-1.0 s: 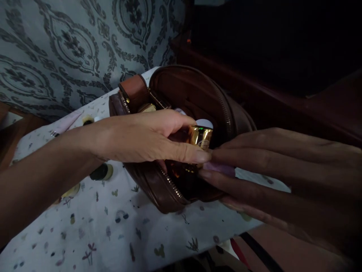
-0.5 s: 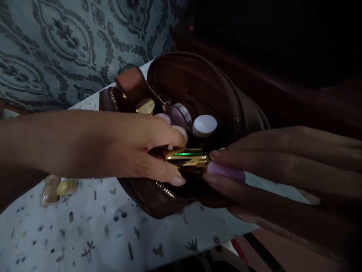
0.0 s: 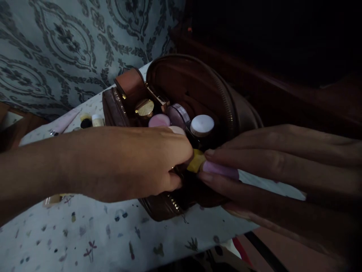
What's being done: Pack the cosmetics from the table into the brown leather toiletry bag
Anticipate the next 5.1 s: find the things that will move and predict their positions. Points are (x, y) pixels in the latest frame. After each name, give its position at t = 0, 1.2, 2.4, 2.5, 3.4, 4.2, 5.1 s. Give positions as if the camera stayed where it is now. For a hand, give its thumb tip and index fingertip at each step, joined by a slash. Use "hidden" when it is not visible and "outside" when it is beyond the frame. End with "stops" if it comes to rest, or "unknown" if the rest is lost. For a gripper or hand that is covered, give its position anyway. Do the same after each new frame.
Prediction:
shiny gold-capped bottle: (180, 169) (175, 162) (182, 161) (181, 161) (182, 165) hidden (172, 162)
left hand: (179, 179)/(171, 181) (191, 187)/(192, 186) (185, 170)/(183, 173) (186, 169)/(180, 172) (188, 172)/(188, 172) (202, 159)/(185, 163) (138, 191)/(158, 186)
right hand: (225, 197)/(198, 184) (224, 193)/(204, 182) (232, 194)/(207, 178) (231, 195)/(205, 177) (237, 190)/(208, 178) (251, 170)/(228, 136) (239, 193)/(206, 162)

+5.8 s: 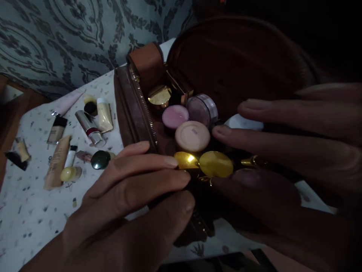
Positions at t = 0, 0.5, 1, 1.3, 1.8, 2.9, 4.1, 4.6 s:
dark red lip gloss with silver cap: (85, 156) (85, 156) (85, 156) (85, 156) (87, 169) (90, 194) (86, 188) (95, 186)
left hand: (160, 211)/(190, 204) (147, 224)/(156, 182) (70, 159)/(69, 146) (79, 163)/(84, 151) (84, 174)/(86, 169) (98, 198)/(98, 180) (74, 177)/(82, 175) (86, 175)/(92, 171)

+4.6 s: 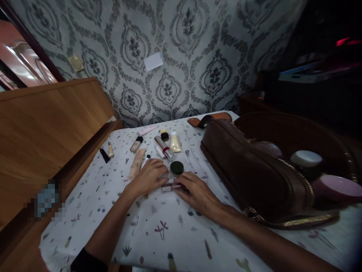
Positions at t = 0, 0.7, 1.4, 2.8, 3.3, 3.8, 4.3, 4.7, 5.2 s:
white tube with red ring: (159, 152) (159, 152) (159, 152) (181, 167) (186, 169) (190, 167) (196, 172) (214, 187) hidden
left hand: (168, 175)/(168, 175) (158, 158)/(163, 158) (159, 162)/(162, 164) (181, 164)/(179, 159) (176, 157)/(174, 162) (177, 158)/(173, 166) (184, 167)/(181, 164) (203, 183)/(199, 178) (340, 216)/(328, 186)
right hand: (177, 190)/(174, 186) (177, 187)/(174, 186) (176, 189)/(174, 186) (178, 178)/(175, 174) (183, 174)/(180, 166) (189, 170)/(186, 163) (200, 179)/(194, 171) (219, 194)/(210, 183) unknown

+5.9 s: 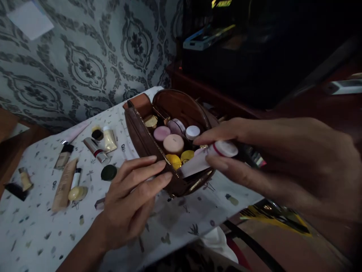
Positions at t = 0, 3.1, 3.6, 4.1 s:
white tube with red ring: (207, 158) (178, 164) stops
dark red lip gloss with silver cap: (101, 204) hidden (105, 204) (110, 224)
left hand: (150, 186)/(170, 177) (99, 213)/(113, 198) (109, 202)/(90, 181) (106, 237)/(106, 218)

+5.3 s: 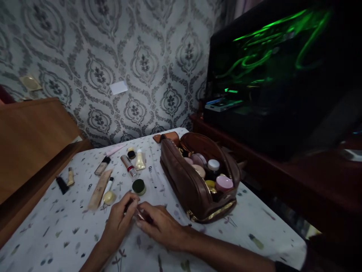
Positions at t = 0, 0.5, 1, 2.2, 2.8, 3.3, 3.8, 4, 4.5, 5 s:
dark red lip gloss with silver cap: (140, 214) (142, 200) (157, 187) hidden hidden (187, 131) (187, 130) (187, 130) (186, 132) (187, 137)
left hand: (137, 198)/(139, 205) (142, 185)/(142, 189) (146, 155)/(154, 161) (179, 157)/(184, 162) (182, 154)/(183, 161) (182, 152)/(183, 154) unknown
right hand: (136, 224)/(141, 220) (140, 208)/(140, 207) (159, 203)/(154, 189) unknown

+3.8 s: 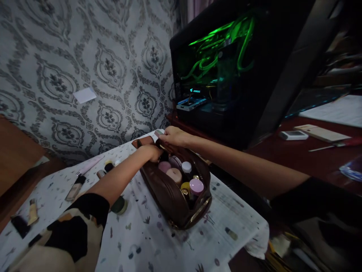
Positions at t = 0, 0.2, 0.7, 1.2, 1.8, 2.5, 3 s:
dark red lip gloss with silver cap: (159, 134) (159, 135) (159, 137) (160, 142) (164, 145) (168, 148) (168, 148)
right hand: (161, 137)/(164, 142) (160, 137)/(164, 143) (160, 139)/(164, 144) (161, 143)/(165, 141) (164, 148)/(165, 145) (182, 139)/(179, 138) (199, 150)/(188, 153)

